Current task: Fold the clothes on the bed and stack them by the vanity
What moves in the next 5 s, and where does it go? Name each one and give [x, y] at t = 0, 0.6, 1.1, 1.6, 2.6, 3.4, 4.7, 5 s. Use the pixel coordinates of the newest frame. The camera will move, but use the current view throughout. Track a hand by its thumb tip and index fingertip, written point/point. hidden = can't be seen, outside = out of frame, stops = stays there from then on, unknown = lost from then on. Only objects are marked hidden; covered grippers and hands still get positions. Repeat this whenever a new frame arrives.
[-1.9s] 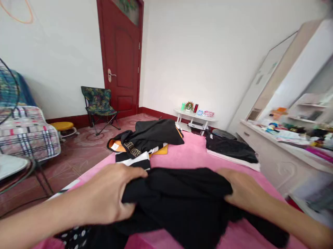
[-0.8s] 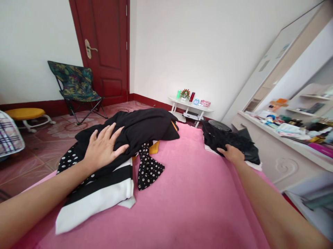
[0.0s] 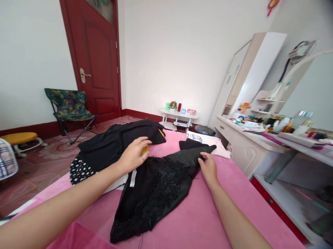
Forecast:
black lace and leather garment: [159, 185] [175, 179] [175, 203] [180, 201] [165, 189] [164, 190] [176, 183] [181, 182]
left hand: [148, 151]/[152, 143] [208, 234]/[201, 214] [172, 170]/[177, 168] [167, 186]/[169, 185] [149, 202]/[157, 190] [136, 211]/[136, 211] [140, 188]/[154, 163] [140, 189]/[152, 164]
right hand: [200, 157]/[201, 153] [217, 148]/[215, 145] [192, 173]/[181, 165] [210, 156]/[207, 154] [193, 167]/[198, 157] [199, 167]/[198, 168] [186, 167]/[188, 152] [194, 158]/[193, 154]

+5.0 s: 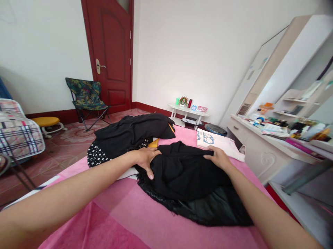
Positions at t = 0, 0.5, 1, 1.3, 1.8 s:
black lace and leather garment: [190, 180] [189, 188] [166, 165] [146, 120] [126, 126]
left hand: [150, 181]/[162, 158] [154, 186]/[162, 170] [118, 168]/[125, 154] [128, 133]/[129, 110] [148, 129]/[145, 119]
right hand: [205, 157]/[204, 153] [222, 204]/[208, 177] [201, 132]/[197, 129] [178, 115]/[182, 103] [211, 147]/[216, 145]

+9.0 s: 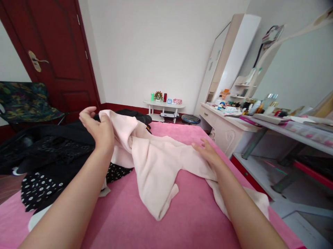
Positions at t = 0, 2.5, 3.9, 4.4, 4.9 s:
pale pink sweatshirt: [161, 163] [175, 174] [173, 155] [176, 151] [175, 182]
left hand: [105, 115]/[102, 111] [147, 151]/[146, 150] [148, 163]/[155, 150] [151, 171]/[160, 168] [106, 226]/[112, 239]
right hand: [194, 145]/[200, 138] [214, 145]/[216, 146] [202, 157]/[200, 148] [201, 175]/[192, 164] [246, 210]/[244, 220]

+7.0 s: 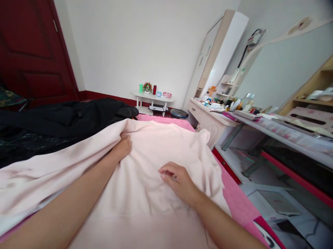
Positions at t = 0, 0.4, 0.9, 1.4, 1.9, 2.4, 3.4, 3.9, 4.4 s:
pale pink sweatshirt: [153, 176] [159, 177] [160, 170] [161, 166] [164, 163] [162, 169] [160, 180] [161, 178] hidden
left hand: [131, 142]/[132, 138] [140, 147]/[139, 141] [143, 143]/[142, 139] [138, 125]/[136, 121] [141, 122]/[139, 118] [152, 138]/[148, 131] outside/[104, 242] outside unknown
right hand: [164, 175]/[160, 174] [208, 163]/[200, 157] [193, 135]/[191, 133] [184, 136]/[191, 128] [187, 127]/[190, 127] [184, 137]/[183, 134] [240, 244]/[226, 222] [272, 224]/[259, 210] unknown

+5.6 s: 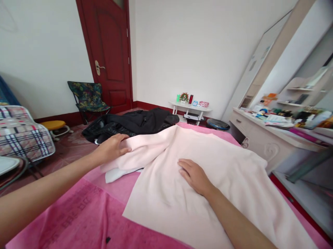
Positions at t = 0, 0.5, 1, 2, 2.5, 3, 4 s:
pale pink sweatshirt: [195, 180] [207, 183] [215, 186] [199, 169] [211, 172] [209, 172] [205, 173]
left hand: [130, 148]/[129, 141] [146, 119]/[142, 123] [208, 141]/[206, 131] [155, 182]/[150, 183] [192, 188]/[183, 191] [207, 174]/[205, 179] [200, 163]/[197, 153]
right hand: [182, 170]/[178, 163] [175, 183]/[171, 177] [177, 182]/[173, 178] [196, 142]/[197, 140] [218, 126]/[220, 127] [220, 131]/[224, 125] [198, 135]/[196, 133]

